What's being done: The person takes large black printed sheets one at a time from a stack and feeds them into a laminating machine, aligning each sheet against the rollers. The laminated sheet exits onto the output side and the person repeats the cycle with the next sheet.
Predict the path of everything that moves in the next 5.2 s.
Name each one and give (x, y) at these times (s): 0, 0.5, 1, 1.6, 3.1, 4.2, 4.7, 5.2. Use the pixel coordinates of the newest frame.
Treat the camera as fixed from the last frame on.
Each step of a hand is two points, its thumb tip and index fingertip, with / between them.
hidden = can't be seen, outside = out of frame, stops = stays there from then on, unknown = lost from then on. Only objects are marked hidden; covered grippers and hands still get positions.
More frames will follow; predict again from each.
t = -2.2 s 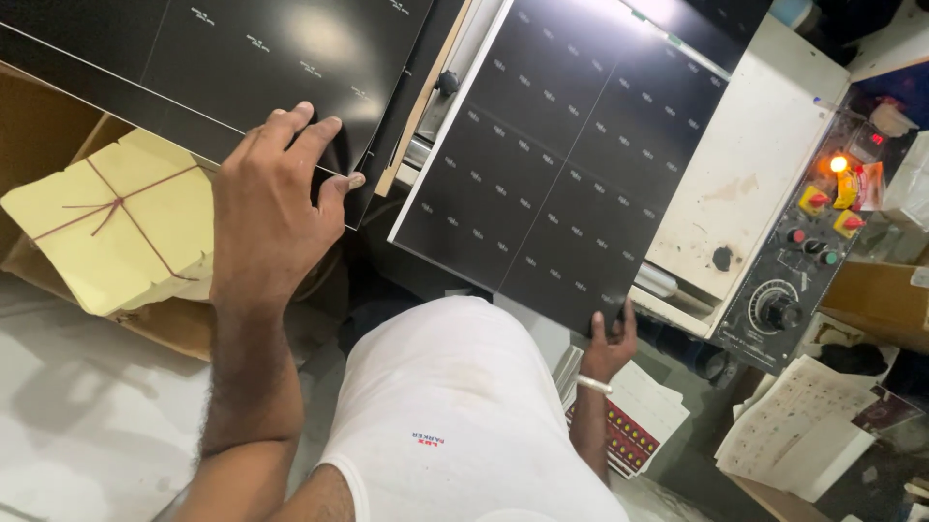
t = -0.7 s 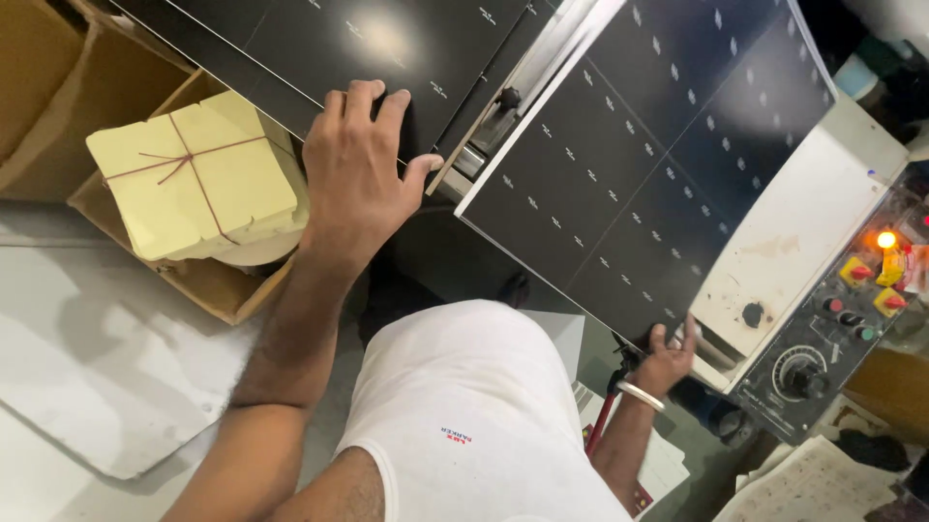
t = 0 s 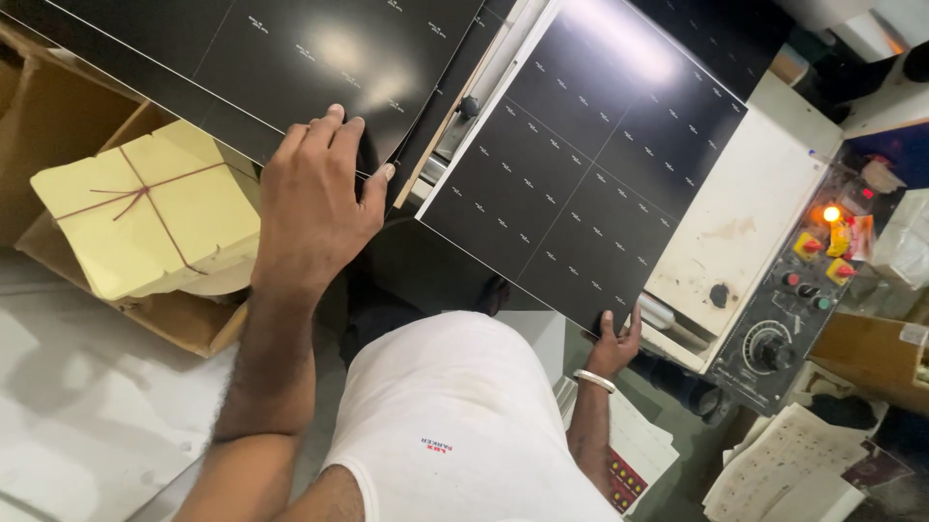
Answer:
black printed sheet: (588, 162) (575, 179) (586, 168) (595, 138) outside outside hidden hidden
black printed sheet: (276, 58) (276, 58) (276, 58) (330, 46) (584, 178) (580, 159) (562, 134) (598, 109)
black printed sheet: hidden hidden hidden hidden outside outside (366, 50) outside
left hand: (384, 169)/(353, 121) (382, 171)/(354, 123) (382, 164)/(357, 119) (332, 101)/(344, 88) (383, 181)/(357, 131) (369, 168)/(349, 121) (314, 144)/(293, 100) (185, 72)/(182, 82)
right hand: (607, 313)/(638, 300) (590, 335)/(620, 319) (602, 320)/(637, 302) (629, 247)/(651, 235) (604, 315)/(630, 306) (603, 307)/(632, 289) (589, 245)/(607, 228) (527, 262)/(532, 244)

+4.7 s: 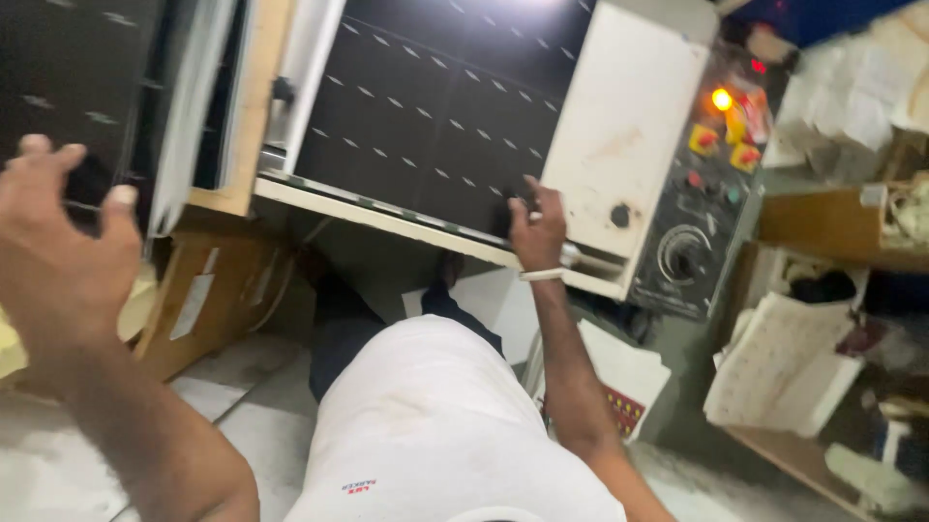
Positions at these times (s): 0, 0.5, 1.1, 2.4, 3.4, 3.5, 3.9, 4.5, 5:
black printed sheet: (443, 94) (469, 56) hidden hidden hidden hidden hidden hidden hidden
black printed sheet: (65, 87) outside (446, 142) (491, 111) (565, 67) stops
black printed sheet: hidden hidden (109, 61) (109, 61) (109, 61) (109, 61) (118, 47) (235, 121) (512, 105)
black control dial: (685, 257) (685, 257) hidden hidden (724, 223) (722, 224) (731, 232) (731, 245) (731, 245)
left hand: (123, 197)/(74, 157) (6, 150)/(12, 161) (252, 176)/(265, 155) (237, 183)/(187, 140) (189, 204)/(145, 165) (187, 203)/(144, 170) (191, 196)/(172, 146) (437, 276)/(432, 252) (243, 175)/(167, 135)
right hand: (515, 204)/(529, 180) (447, 242)/(448, 222) (583, 252)/(608, 221) (561, 258)/(587, 231) (714, 234)/(742, 218) (715, 237)/(741, 219) (698, 244)/(742, 226) (466, 215)/(460, 189) (571, 256)/(594, 231)

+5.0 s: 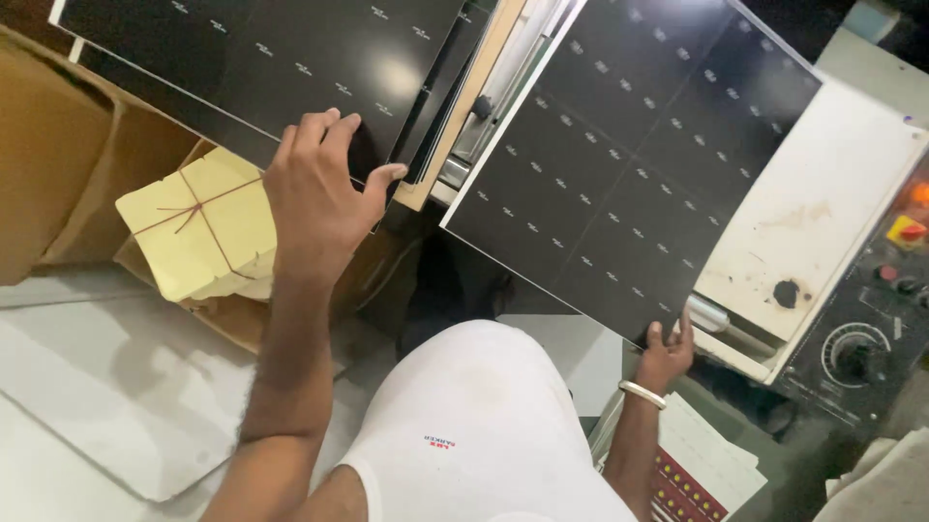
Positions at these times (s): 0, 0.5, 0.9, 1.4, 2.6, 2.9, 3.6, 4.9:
black printed sheet: (631, 162) (612, 169) (602, 176) (616, 143) outside stops
black printed sheet: (276, 65) (276, 65) (276, 65) (276, 65) (506, 113) (626, 158) (612, 171) (614, 164)
left hand: (395, 165)/(350, 120) (378, 155)/(354, 120) (376, 153)/(354, 115) (367, 159)/(345, 117) (454, 201)/(442, 167) (372, 158)/(325, 112) (352, 151)/(334, 130) (357, 172)/(333, 127)
right hand: (653, 323)/(685, 304) (631, 330)/(665, 312) (624, 338)/(663, 318) (659, 276)/(693, 255) (655, 290)/(675, 264) (645, 329)/(672, 313) (626, 324)/(656, 311) (636, 323)/(671, 304)

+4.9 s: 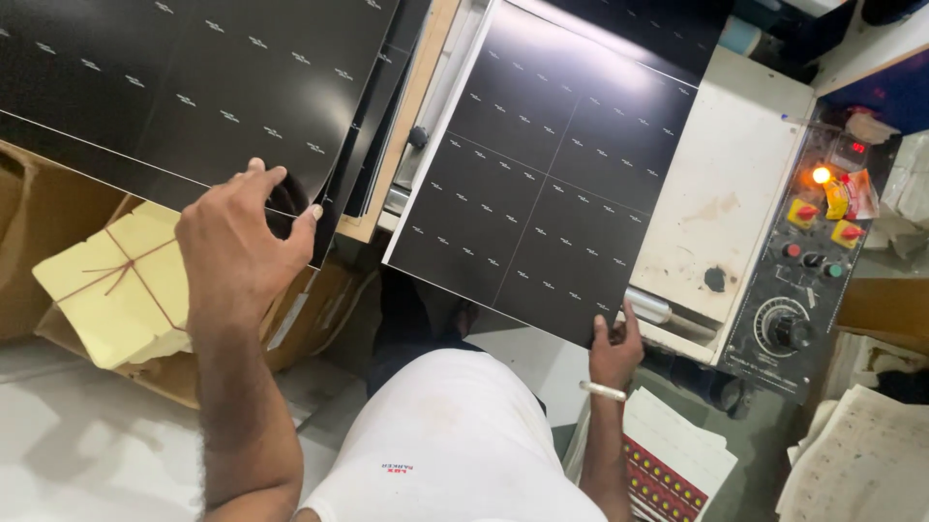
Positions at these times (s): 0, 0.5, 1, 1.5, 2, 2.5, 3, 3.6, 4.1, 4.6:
black printed sheet: (546, 177) (556, 151) (653, 12) stops
black printed sheet: (181, 80) (180, 77) (356, 122) (580, 172) (541, 175) (547, 172) (533, 199) (540, 185) (557, 166) (565, 112)
left hand: (305, 211)/(276, 170) (278, 171)/(269, 147) (513, 318)/(497, 307) (281, 103)/(280, 90) (277, 100)/(277, 102) (278, 106)/(280, 110) (285, 104)/(285, 107) (297, 111)/(287, 105) (337, 206)/(304, 164) (317, 206)/(299, 170)
right hand: (597, 320)/(626, 297) (611, 254)/(638, 238) (541, 270)/(544, 257) (614, 323)/(639, 303) (588, 321)/(610, 304) (585, 320)/(613, 300) (578, 349)/(605, 329) (592, 333)/(618, 311) (614, 272)/(640, 258) (514, 292)/(516, 277)

